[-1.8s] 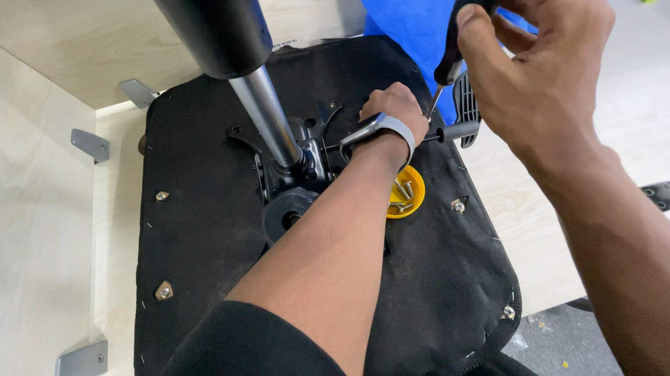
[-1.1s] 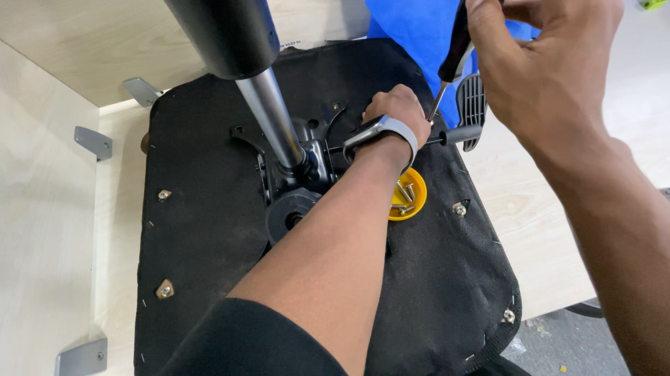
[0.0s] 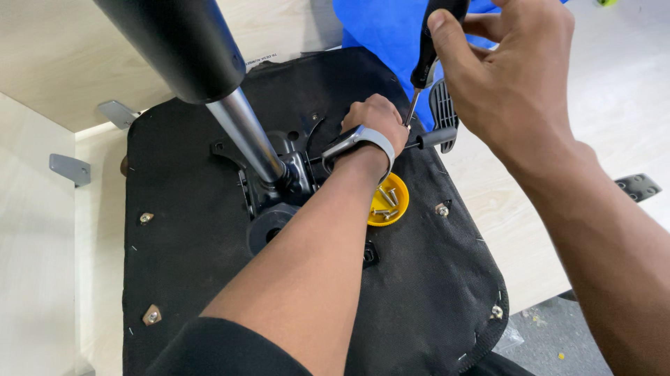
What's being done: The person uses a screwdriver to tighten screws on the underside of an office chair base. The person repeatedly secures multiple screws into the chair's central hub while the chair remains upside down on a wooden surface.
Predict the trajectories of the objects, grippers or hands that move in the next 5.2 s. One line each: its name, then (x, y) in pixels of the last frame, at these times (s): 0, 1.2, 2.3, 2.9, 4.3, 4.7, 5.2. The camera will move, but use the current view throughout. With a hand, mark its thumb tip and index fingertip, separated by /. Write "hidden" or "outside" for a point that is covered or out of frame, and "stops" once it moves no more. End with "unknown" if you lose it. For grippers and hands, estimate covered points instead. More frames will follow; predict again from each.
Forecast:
black-handled screwdriver: (425, 62) (422, 67) (418, 70) (426, 73) (411, 73) (420, 73) (420, 72)
left hand: (404, 130)/(401, 124) (402, 128)/(403, 124) (406, 128)/(401, 125) (398, 126)/(399, 123) (402, 123)/(385, 116) stops
right hand: (450, 17)/(452, 1) (446, 18)/(434, 10) (428, 26)/(435, 10) (440, 21)/(458, 18) (440, 36)/(425, 35) (437, 34)/(438, 24) (445, 34)/(440, 36)

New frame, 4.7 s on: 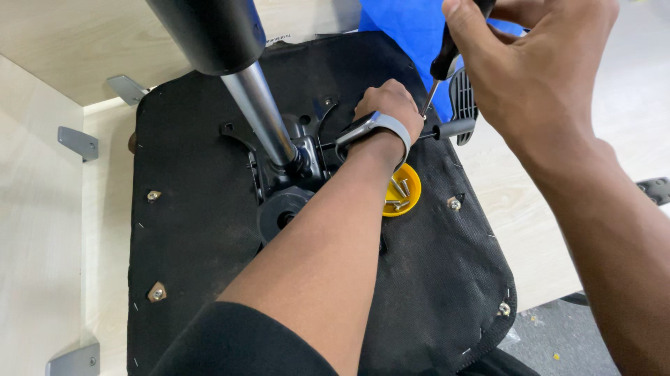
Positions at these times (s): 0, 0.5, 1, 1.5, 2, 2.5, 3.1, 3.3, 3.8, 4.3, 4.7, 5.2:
left hand: (413, 110)/(399, 101) (415, 112)/(397, 103) (410, 107)/(397, 103) (410, 108)/(398, 103) (409, 107)/(396, 104) (417, 114)/(395, 102) (424, 118)/(395, 103) (423, 115)/(393, 103) stops
right hand: (468, 14)/(470, 3) (476, 15)/(470, 17) (468, 4)/(475, 12) (481, 20)/(474, 15) (480, 22)/(473, 23) (484, 20)/(472, 10) (477, 19)/(475, 15) (481, 26)/(480, 9) (479, 18)/(468, 13) (472, 23)/(468, 14) (476, 20)/(466, 12) (491, 19)/(486, 22)

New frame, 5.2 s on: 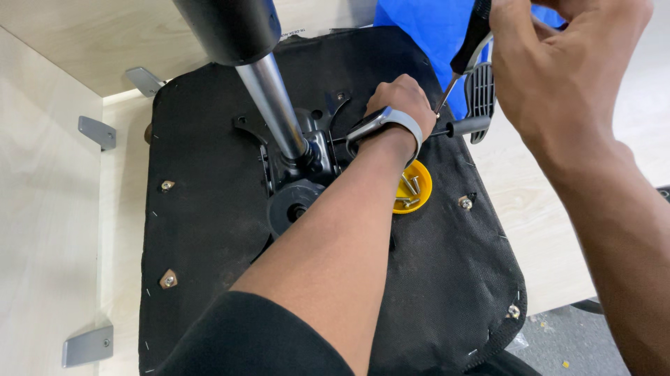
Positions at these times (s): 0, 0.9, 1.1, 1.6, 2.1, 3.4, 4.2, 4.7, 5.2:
black-handled screwdriver: (468, 52) (467, 53) (462, 55) (463, 55) (467, 57) (466, 58) (455, 58) (457, 53) (461, 53)
left hand: (435, 109)/(410, 98) (423, 101)/(413, 98) (428, 105)/(411, 98) (429, 105)/(409, 97) (427, 103)/(412, 96) (423, 108)/(432, 107) (454, 101)/(434, 95) (446, 93)/(434, 95) (452, 89)/(436, 80)
right hand: (513, 10)/(507, 13) (510, 13)/(500, 16) (505, 14)/(495, 17) (504, 10)/(496, 8) (505, 20)/(502, 25) (499, 30)/(492, 27) (486, 22)/(476, 26) (495, 12)/(485, 23) (496, 19)/(484, 3)

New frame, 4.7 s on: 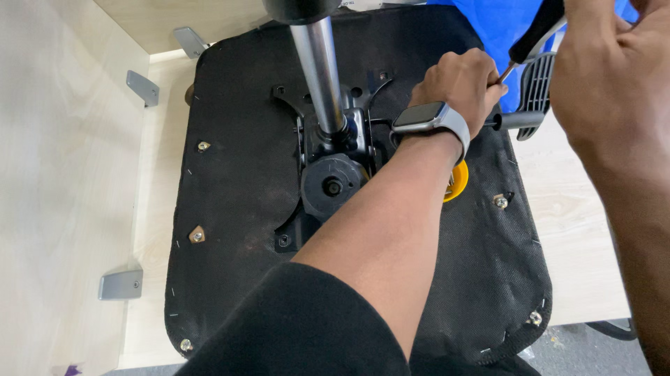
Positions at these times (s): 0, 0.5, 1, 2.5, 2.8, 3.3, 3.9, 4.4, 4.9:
black-handled screwdriver: (531, 40) (539, 39) (524, 34) (540, 40) (535, 40) (531, 36) (532, 36) (534, 37) (552, 44)
left hand: (505, 85)/(491, 86) (514, 80)/(497, 70) (508, 76)/(494, 76) (508, 81)/(497, 79) (506, 81)/(496, 79) (502, 85)/(494, 78) (495, 96)/(491, 84) (489, 94)/(482, 83) (488, 97)/(485, 91)
right hand: outside/(570, 8) (590, 3)/outside (564, 3)/outside outside outside/(570, 4) outside/(565, 19) outside/(573, 19) outside/(584, 12) outside/(596, 23)

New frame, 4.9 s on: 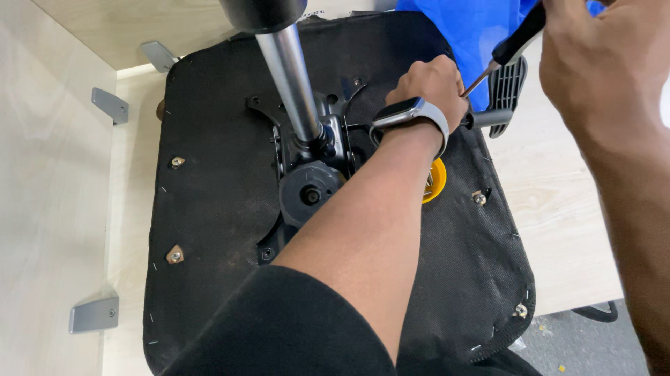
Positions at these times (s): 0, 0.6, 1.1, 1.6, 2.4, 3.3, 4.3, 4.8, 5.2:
black-handled screwdriver: (514, 44) (507, 39) (493, 37) (492, 41) (498, 39) (500, 42) (487, 39) (493, 41) (494, 41)
left hand: (460, 96)/(457, 91) (461, 93)/(453, 84) (457, 94)/(448, 87) (461, 98)/(453, 87) (463, 95)/(457, 86) (462, 97)/(457, 85) (463, 94)/(450, 81) (470, 95)/(459, 88) (473, 89)/(458, 90)
right hand: outside/(552, 24) outside/(542, 12) (525, 5)/(519, 10) (533, 6)/outside outside/(540, 29) (549, 2)/(547, 17) outside/(532, 35) outside/(531, 20) outside/(541, 18)

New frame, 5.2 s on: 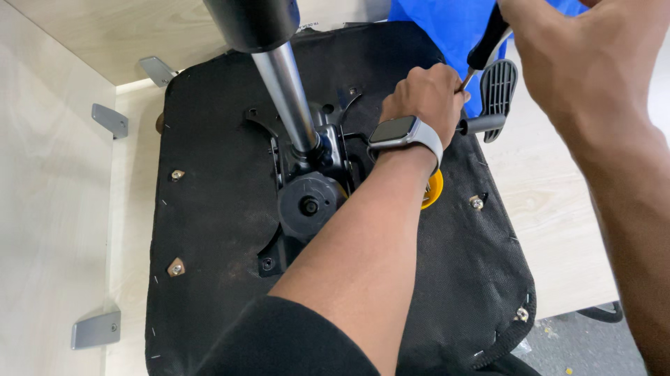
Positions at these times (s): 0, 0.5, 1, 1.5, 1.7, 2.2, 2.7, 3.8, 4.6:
black-handled screwdriver: (486, 46) (482, 48) (471, 51) (494, 46) (481, 48) (487, 46) (484, 48) (493, 46) (481, 50)
right hand: (518, 6)/(530, 23) (505, 24)/(524, 24) (497, 32)/(505, 44) (538, 16)/(541, 30) (529, 19)/(532, 34) (526, 12)/(525, 28) (515, 16)/(528, 26) (528, 24)/(529, 25) (518, 13)/(522, 36)

